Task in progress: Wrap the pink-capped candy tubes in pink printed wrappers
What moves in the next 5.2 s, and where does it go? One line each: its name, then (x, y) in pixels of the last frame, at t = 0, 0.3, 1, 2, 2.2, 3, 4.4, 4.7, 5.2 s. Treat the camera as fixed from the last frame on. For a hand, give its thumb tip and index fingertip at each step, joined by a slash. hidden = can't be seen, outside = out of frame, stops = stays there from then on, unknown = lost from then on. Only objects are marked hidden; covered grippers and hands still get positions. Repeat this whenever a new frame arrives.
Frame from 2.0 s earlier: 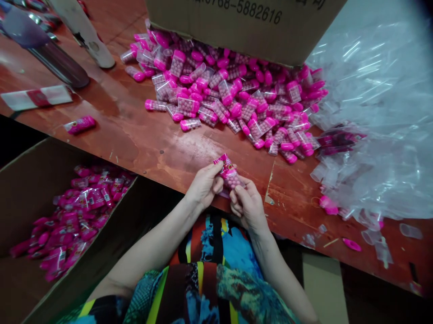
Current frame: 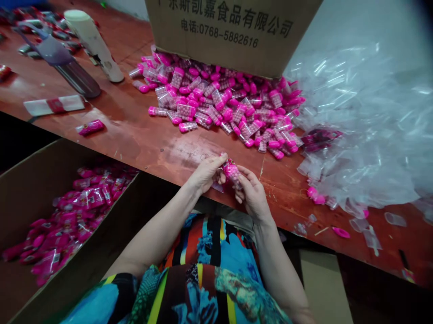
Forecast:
pink-capped candy tube: (233, 176) (232, 175) (233, 172) (231, 180) (227, 179) (242, 179) (252, 179) (260, 178) (249, 177)
pink printed wrapper: (228, 166) (225, 163) (230, 162) (233, 167) (229, 166) (230, 167) (237, 173) (228, 173) (233, 175)
left hand: (230, 155)/(229, 166) (231, 159)/(226, 169) (231, 149)/(226, 163) (239, 159)/(234, 166) (233, 156)/(228, 164) (232, 155)/(230, 164) (235, 163)/(230, 179) (228, 157)/(222, 172) (232, 156)/(226, 172)
right hand: (238, 175)/(236, 169) (233, 177)/(234, 167) (233, 175)/(234, 164) (226, 184)/(228, 168) (221, 183)/(223, 166) (241, 180)/(244, 172) (243, 177)/(254, 169) (250, 177)/(262, 168) (240, 179)/(253, 166)

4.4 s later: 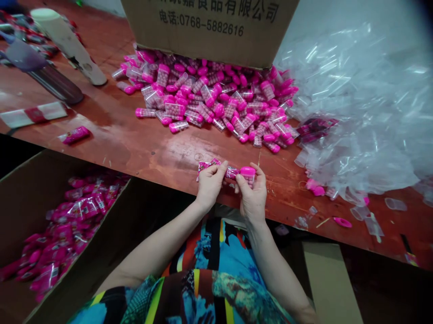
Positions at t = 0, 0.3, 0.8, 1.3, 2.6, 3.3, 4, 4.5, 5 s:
pink-capped candy tube: (248, 176) (256, 175) (245, 175) (250, 173) (248, 171) (242, 182) (243, 179) (239, 176) (237, 179)
pink printed wrapper: (231, 172) (222, 172) (228, 174) (238, 172) (229, 169) (228, 170) (231, 161) (229, 159) (228, 162)
left hand: (228, 161)/(225, 178) (221, 156)/(215, 172) (224, 155)/(220, 172) (234, 172)/(234, 171) (223, 158)/(220, 171) (223, 156)/(220, 170) (241, 169)/(235, 183) (238, 171)/(235, 182) (236, 170)/(233, 184)
right hand: (238, 175)/(249, 166) (245, 175)/(257, 164) (235, 177)/(247, 163) (242, 175)/(248, 168) (246, 171)/(247, 162) (235, 185)/(240, 167) (235, 180)/(242, 172) (236, 186)/(241, 169) (236, 184)/(238, 169)

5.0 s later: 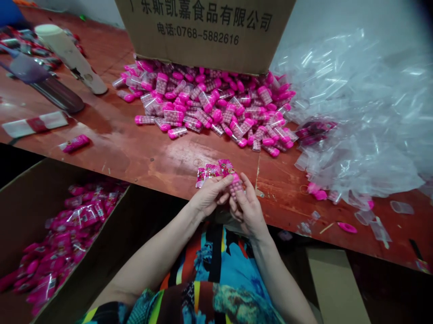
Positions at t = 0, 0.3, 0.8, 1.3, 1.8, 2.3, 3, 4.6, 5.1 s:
pink-capped candy tube: (236, 185) (237, 185) (229, 180) (176, 171) (156, 163) stops
pink printed wrapper: (227, 168) (230, 171) (225, 176) (176, 171) (156, 164) stops
pink-capped candy tube: (177, 132) (177, 132) (177, 132) (177, 132) (172, 133) (219, 143) (239, 175) hidden (232, 183)
pink printed wrapper: hidden hidden hidden hidden (206, 184) (208, 173) (221, 169) (224, 176) (220, 172)
left hand: (235, 176)/(233, 190) (240, 181)/(239, 190) (232, 179)/(231, 196) (182, 171)/(177, 162) (200, 176)/(206, 173) (204, 179)/(209, 177) (227, 177)/(222, 185) (219, 168)/(219, 177) (227, 170)/(226, 189)
right hand: (236, 190)/(238, 174) (233, 191)/(241, 172) (229, 188)/(231, 172) (230, 167)/(230, 161) (173, 137)/(168, 134) (215, 148)/(214, 145) (225, 180)/(232, 170) unknown

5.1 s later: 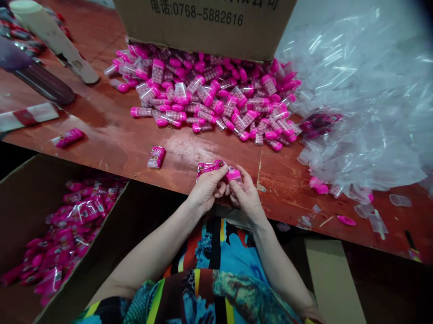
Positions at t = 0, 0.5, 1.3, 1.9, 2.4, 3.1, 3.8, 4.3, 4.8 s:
pink-capped candy tube: (234, 178) (235, 178) (228, 175) (159, 151) (164, 154) stops
pink printed wrapper: (222, 167) (221, 165) (224, 167) (159, 151) (163, 154) stops
pink-capped candy tube: hidden hidden hidden hidden hidden (229, 140) (239, 166) (249, 166) (239, 170)
pink printed wrapper: hidden hidden hidden hidden (205, 172) (209, 166) (222, 166) (230, 163) (223, 169)
right hand: (231, 180)/(234, 167) (233, 186)/(239, 167) (231, 183)/(233, 166) (219, 153)/(216, 145) (210, 129)/(204, 116) (223, 146)/(227, 146) (231, 169)/(238, 165) (236, 168)/(244, 164) (229, 174)/(234, 168)

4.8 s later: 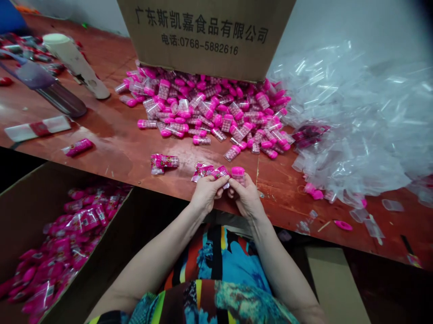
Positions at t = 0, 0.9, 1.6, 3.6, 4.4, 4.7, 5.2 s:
pink-capped candy tube: (238, 176) (236, 184) (232, 186) (244, 193) (220, 182) (164, 162) (158, 171)
pink printed wrapper: (223, 175) (223, 178) (224, 176) (242, 188) (218, 180) (164, 162) (159, 172)
left hand: (232, 176)/(224, 185) (218, 167)/(212, 179) (227, 167)/(223, 178) (280, 226)/(273, 219) (224, 185)/(222, 191) (172, 166)/(159, 154) (222, 186)/(222, 183)
right hand: (229, 179)/(234, 174) (244, 187)/(241, 176) (241, 192)/(243, 182) (243, 209)/(250, 196) (219, 194)/(222, 182) (234, 170)/(229, 162) (229, 153)/(234, 148)

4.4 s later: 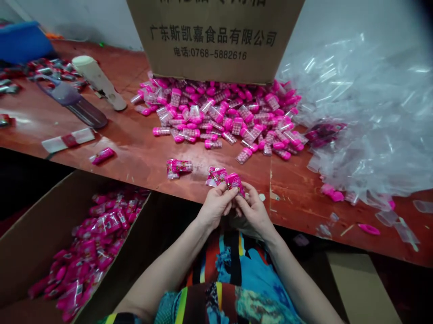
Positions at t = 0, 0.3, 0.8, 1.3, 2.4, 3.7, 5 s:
pink-capped candy tube: (235, 184) (180, 166) (175, 176) stops
pink printed wrapper: (233, 183) (180, 166) (176, 177) stops
pink-capped candy tube: (245, 155) (245, 155) (247, 154) (257, 182) (264, 195) (255, 197) (177, 163)
pink printed wrapper: hidden (234, 182) (237, 182) (243, 181) (248, 187) (246, 184) (179, 162)
left hand: (242, 188)/(239, 194) (189, 170)/(176, 159) (237, 189)/(236, 186) (244, 191)/(245, 186) (253, 186)/(243, 199) (251, 183)/(245, 198) (188, 164)/(181, 161)
right hand: (236, 197)/(237, 185) (249, 172)/(243, 164) (242, 155)/(246, 150) (251, 184)/(257, 179) (254, 195)/(258, 190) (257, 199)/(257, 187) (249, 156)/(245, 155)

